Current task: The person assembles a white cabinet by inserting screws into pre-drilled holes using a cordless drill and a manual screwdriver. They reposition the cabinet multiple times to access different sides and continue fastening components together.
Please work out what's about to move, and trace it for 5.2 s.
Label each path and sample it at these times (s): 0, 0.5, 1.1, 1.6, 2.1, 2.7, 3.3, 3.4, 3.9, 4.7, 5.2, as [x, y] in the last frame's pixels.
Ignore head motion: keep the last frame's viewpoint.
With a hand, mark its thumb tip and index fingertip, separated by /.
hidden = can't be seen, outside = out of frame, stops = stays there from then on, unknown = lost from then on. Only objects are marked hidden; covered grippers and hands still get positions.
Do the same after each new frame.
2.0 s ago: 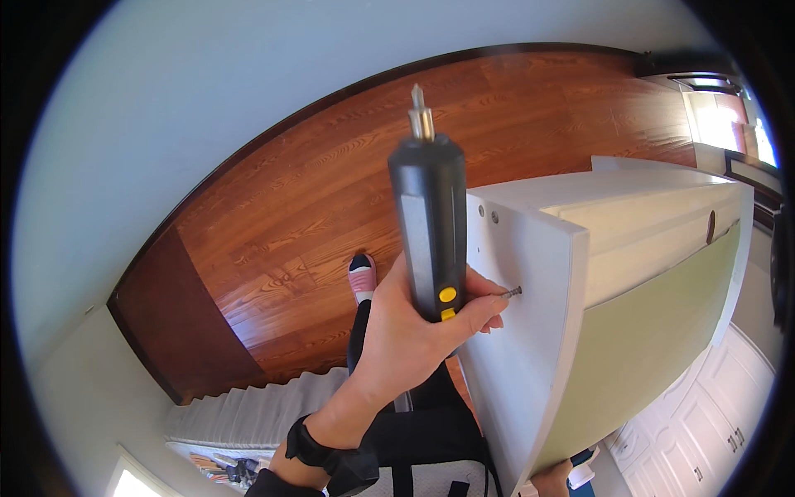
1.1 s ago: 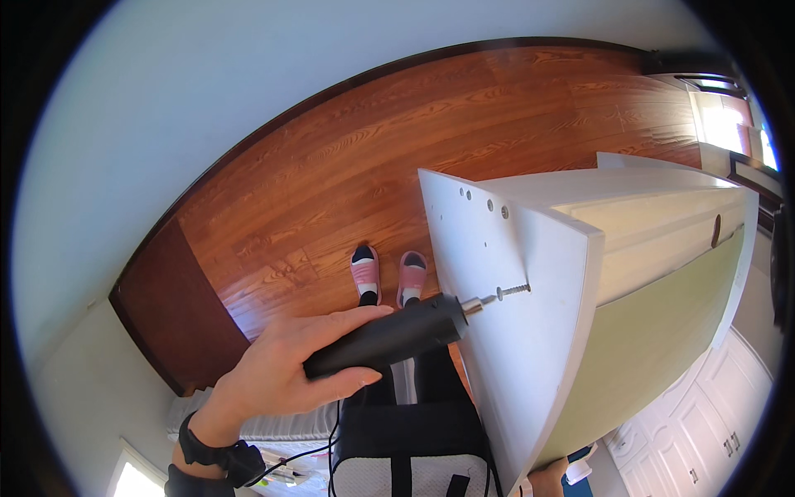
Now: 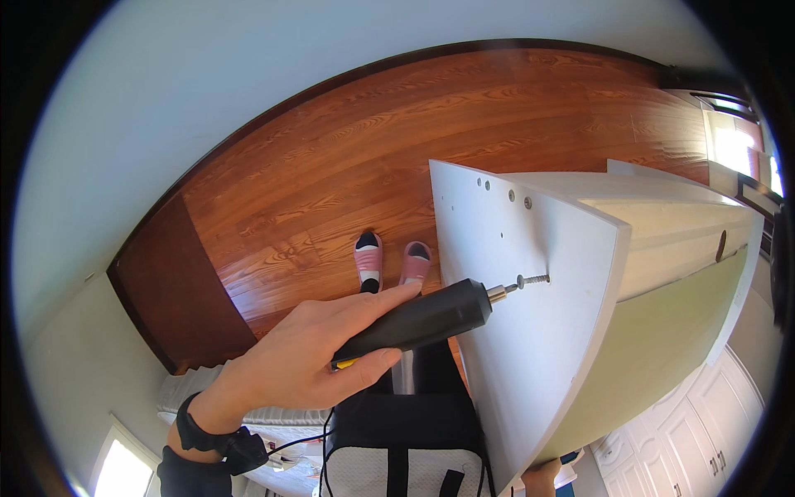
black cordless screwdriver: [414, 323] [409, 318] [412, 321] [416, 311] [415, 301] [420, 291] [421, 287] [423, 288] [431, 283] [423, 268] [487, 198]
long silver screw: [534, 280] [534, 280] [534, 280] [536, 285] [536, 276] [542, 266] [544, 262] [546, 262] [551, 258] hidden hidden
left hand: [392, 362]/[415, 282] [390, 358]/[412, 284] [393, 364]/[413, 288] [376, 346]/[425, 262] [375, 340]/[427, 257] [379, 333]/[434, 243] [383, 331]/[436, 238] [384, 330]/[437, 239] [390, 325]/[440, 237] [391, 310]/[430, 228] [439, 232]/[484, 163]

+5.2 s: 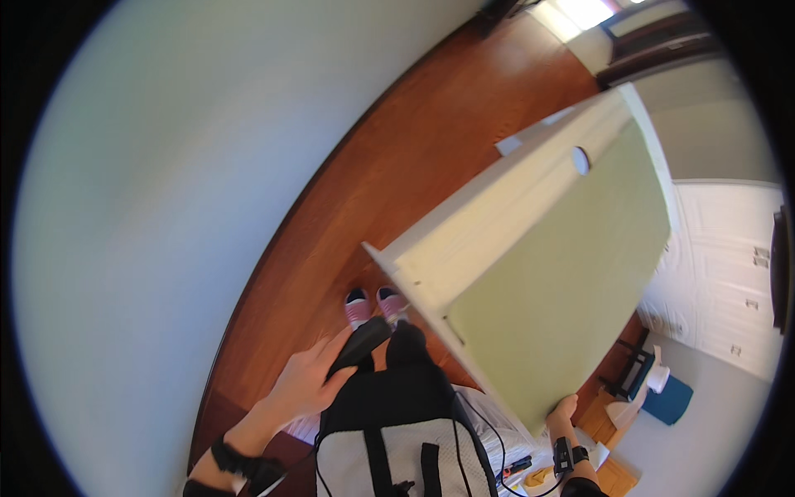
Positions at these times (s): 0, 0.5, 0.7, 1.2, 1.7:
black cordless screwdriver: [359, 344] [377, 292] [378, 275] [353, 276] [370, 231]
long silver screw: hidden [426, 251] [432, 234] hidden hidden
left hand: [350, 372]/[348, 331] [372, 322]/[371, 275] [371, 302]/[371, 255] [346, 299]/[346, 254] [358, 258]/[363, 215]
right hand: [573, 392]/[560, 389] [569, 379]/[558, 373] [566, 379]/[556, 371] [550, 394]/[537, 391] [530, 395]/[522, 391]

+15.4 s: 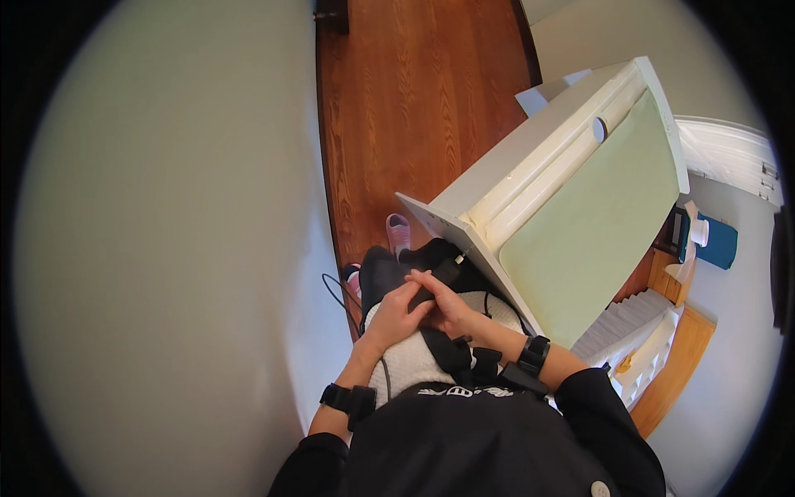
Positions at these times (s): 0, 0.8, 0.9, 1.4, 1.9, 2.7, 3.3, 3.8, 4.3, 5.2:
black cordless screwdriver: [435, 281] [435, 278] [435, 279] [436, 279] [435, 279] [435, 280] [435, 279] [435, 282] [396, 283] [402, 224]
white cabinet with green top: [588, 211] [588, 211] [588, 211] [588, 211] [588, 211] [588, 211] [588, 211] [588, 211] [588, 211] [594, 228]
left hand: [431, 305]/[429, 274] [433, 303]/[429, 274] [432, 303]/[429, 275] [433, 302]/[430, 274] [433, 303]/[430, 275] [431, 306]/[429, 276] [431, 304]/[428, 276] [441, 308]/[430, 272] [401, 305]/[390, 291] [422, 209]/[414, 203]
right hand: [416, 270]/[405, 278] [417, 270]/[408, 278] [417, 269]/[408, 277] [416, 271]/[406, 279] [416, 270]/[408, 278] [416, 271]/[406, 279] [415, 271]/[405, 279] [422, 278]/[411, 284] [503, 319]/[480, 314] [571, 320]/[554, 311]

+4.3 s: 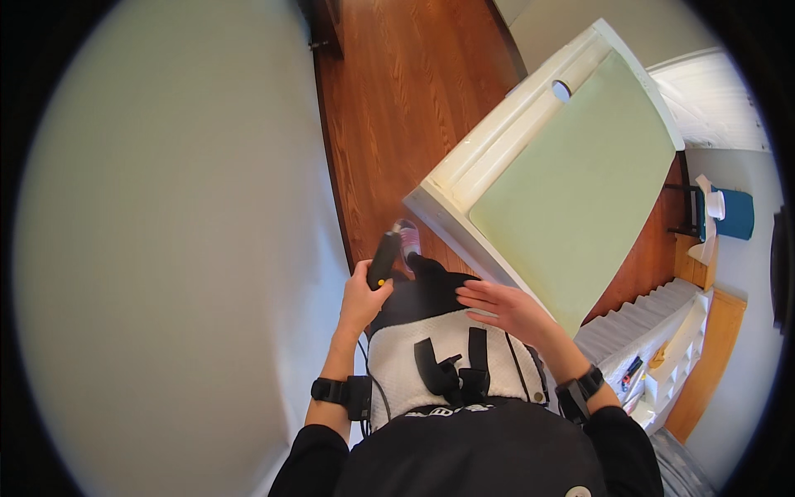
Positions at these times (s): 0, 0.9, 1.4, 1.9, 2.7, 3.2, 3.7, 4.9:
black cordless screwdriver: [384, 261] [385, 205] [379, 209] [381, 208] [416, 215] [541, 286] [521, 256] [507, 249]
white cabinet with green top: [568, 178] [577, 185] [580, 178] [581, 179] [592, 174] [602, 184] stops
left hand: [389, 281]/[380, 270] [400, 189]/[395, 186] [394, 192]/[390, 196] [396, 194]/[392, 194] [439, 204]/[425, 200] [554, 285]/[543, 280] [532, 265]/[520, 259] [519, 261]/[503, 255]
right hand: [488, 282]/[467, 283] [580, 297]/[562, 291] [559, 297]/[541, 297] [548, 309]/[541, 306] [531, 294]/[524, 286] [506, 282]/[505, 278] [521, 275]/[506, 270] [508, 278]/[503, 275]

